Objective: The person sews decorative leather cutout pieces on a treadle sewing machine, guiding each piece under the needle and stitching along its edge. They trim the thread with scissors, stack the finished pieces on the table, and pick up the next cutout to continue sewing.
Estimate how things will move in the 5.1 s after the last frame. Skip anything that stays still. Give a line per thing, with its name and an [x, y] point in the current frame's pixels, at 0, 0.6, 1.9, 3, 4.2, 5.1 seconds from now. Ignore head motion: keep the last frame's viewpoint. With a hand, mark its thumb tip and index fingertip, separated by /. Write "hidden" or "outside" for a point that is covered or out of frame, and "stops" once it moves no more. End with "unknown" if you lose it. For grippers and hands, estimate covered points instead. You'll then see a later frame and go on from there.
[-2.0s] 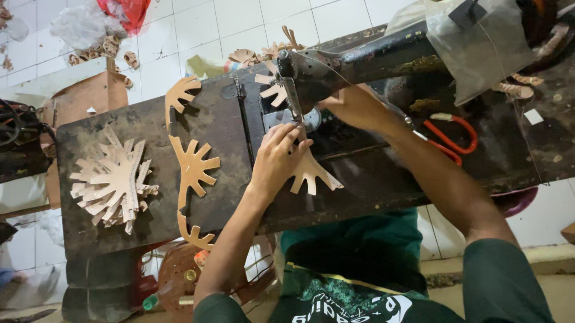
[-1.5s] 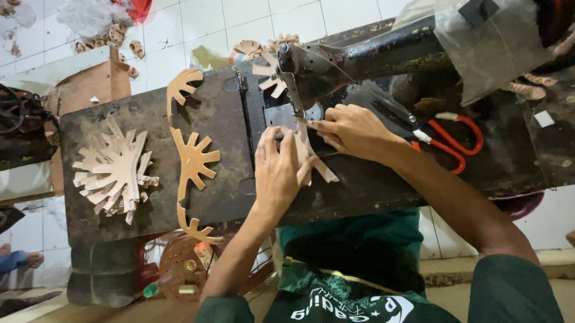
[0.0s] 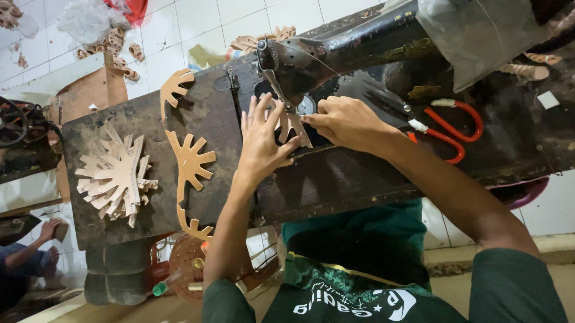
pale fan-shaped leather cutout: [290, 124] [284, 112] [267, 84] [255, 79] stops
pale fan-shaped leather cutout: [119, 169] [119, 169] [119, 169] [119, 169] [297, 168] [302, 159]
left hand: [298, 142]/[281, 102] [293, 134]/[285, 99] [261, 66]/[254, 64] [230, 98]/[207, 80] [302, 133]/[295, 117] [299, 127]/[296, 116]
right hand: [316, 130]/[305, 121] [317, 132]/[303, 121] outside [324, 152]/[325, 144] [337, 137]/[335, 117] [316, 111]/[314, 105]

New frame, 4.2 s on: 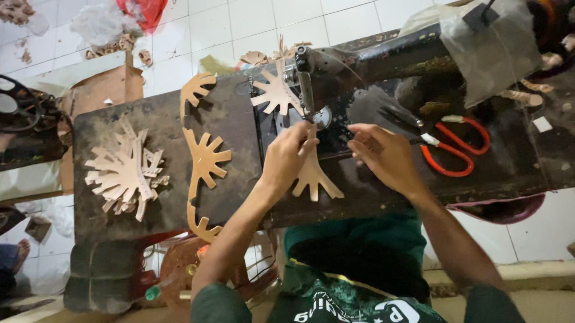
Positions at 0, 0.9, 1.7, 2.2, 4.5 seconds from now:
pale fan-shaped leather cutout: [312, 173] [316, 165] [312, 145] [310, 134] [285, 86]
left hand: [319, 140]/[314, 125] [314, 135]/[312, 124] [321, 157]/[298, 129] [316, 144]/[296, 114] [219, 128]/[204, 111]
right hand: [351, 146]/[350, 128] [330, 122]/[328, 117] [330, 139]/[321, 129] [331, 136]/[321, 128] [433, 123]/[431, 114]

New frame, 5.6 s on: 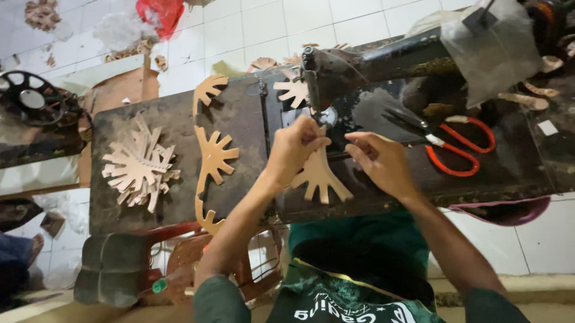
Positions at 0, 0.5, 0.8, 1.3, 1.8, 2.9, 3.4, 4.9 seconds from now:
pale fan-shaped leather cutout: [317, 173] [320, 163] [321, 160] [321, 161] [318, 144] [314, 127] [312, 121] [291, 84]
left hand: [324, 138]/[316, 128] [323, 136]/[317, 129] [322, 134]/[319, 127] [322, 142]/[315, 126] [329, 157]/[305, 128] [319, 148]/[311, 107] [317, 141]/[310, 110] [184, 125]/[170, 117]
right hand: [348, 148]/[348, 135] [333, 91]/[330, 58] [331, 91]/[327, 66] [334, 138]/[328, 128] stops

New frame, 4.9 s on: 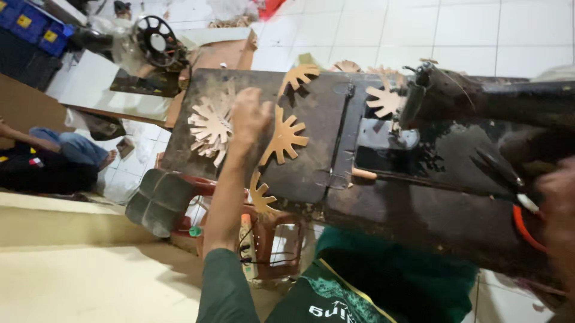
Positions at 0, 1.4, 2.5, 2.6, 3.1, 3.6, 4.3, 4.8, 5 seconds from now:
pale fan-shaped leather cutout: [214, 126] [388, 187] [389, 176] [387, 172] [390, 158] [388, 147] [386, 141] [387, 130] [387, 129]
left hand: [270, 105]/[261, 94] [401, 159]/[401, 148] [395, 183]/[388, 149] [393, 183]/[383, 148] [395, 174]/[383, 138] [389, 160]/[390, 123] [389, 158]/[391, 122] [385, 142]/[369, 124] [387, 136]/[373, 119]

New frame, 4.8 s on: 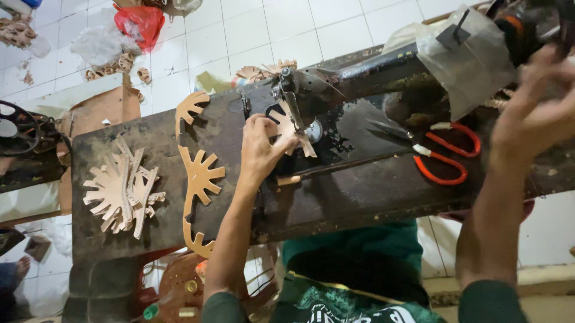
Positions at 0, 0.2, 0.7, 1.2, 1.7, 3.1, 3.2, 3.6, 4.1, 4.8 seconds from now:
pale fan-shaped leather cutout: [289, 128] [288, 128] [287, 131] [287, 133] [272, 171] [274, 180] [278, 179] [287, 175] stops
black sewing machine handwheel: [544, 31] [544, 31] [544, 31] [528, 33] hidden hidden hidden hidden hidden hidden
left hand: [293, 140]/[272, 128] [291, 134]/[273, 123] [290, 139]/[272, 126] [287, 140]/[269, 127] [271, 182]/[258, 164] [275, 191]/[257, 168] [279, 190]/[258, 168] [290, 182]/[284, 172] [293, 176]/[288, 174] [290, 187]/[290, 174]
right hand: [524, 62]/[523, 69] [368, 129]/[366, 128] [330, 131]/[325, 121] [502, 47]/[504, 38] [317, 165]/[312, 152] [298, 186]/[299, 178] [298, 187]/[297, 178] [304, 181]/[302, 173] [306, 176]/[304, 171] [306, 177]/[302, 164]

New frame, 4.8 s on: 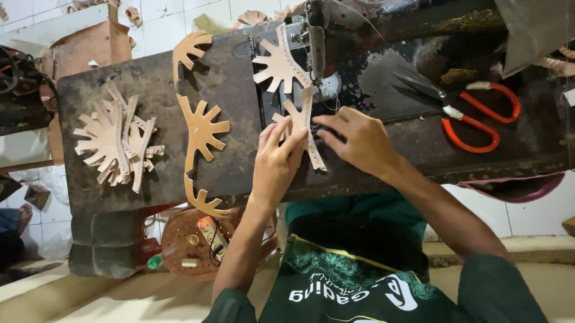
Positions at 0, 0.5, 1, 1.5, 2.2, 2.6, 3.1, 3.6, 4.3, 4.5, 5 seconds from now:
pale fan-shaped leather cutout: [300, 127] [304, 119] [305, 115] [303, 112] [298, 118] [294, 115] [287, 113] [286, 110] [312, 115] [314, 117] [318, 116]
red-handled scissors: [461, 109] [461, 109] [461, 109] [461, 109] [440, 137] [351, 94] [326, 90] [325, 105] [427, 95] [441, 93] [441, 93]
left hand: [303, 144]/[304, 130] [307, 135]/[303, 122] [308, 137]/[312, 122] [309, 139]/[311, 123] [307, 141]/[307, 122] [306, 143]/[308, 122] [305, 142]/[303, 121] [305, 140]/[302, 120] [318, 129]/[312, 106] [318, 131]/[309, 106] [321, 128]/[318, 95]
right hand: [321, 134]/[318, 119] [340, 103]/[343, 101] [336, 121]/[327, 110] [339, 128]/[328, 114] [432, 149]/[442, 107] [345, 112]/[351, 91] [319, 103]/[327, 93] [332, 119]/[329, 107] [407, 97]/[420, 76] [339, 117]/[337, 96] [332, 89]/[337, 84]

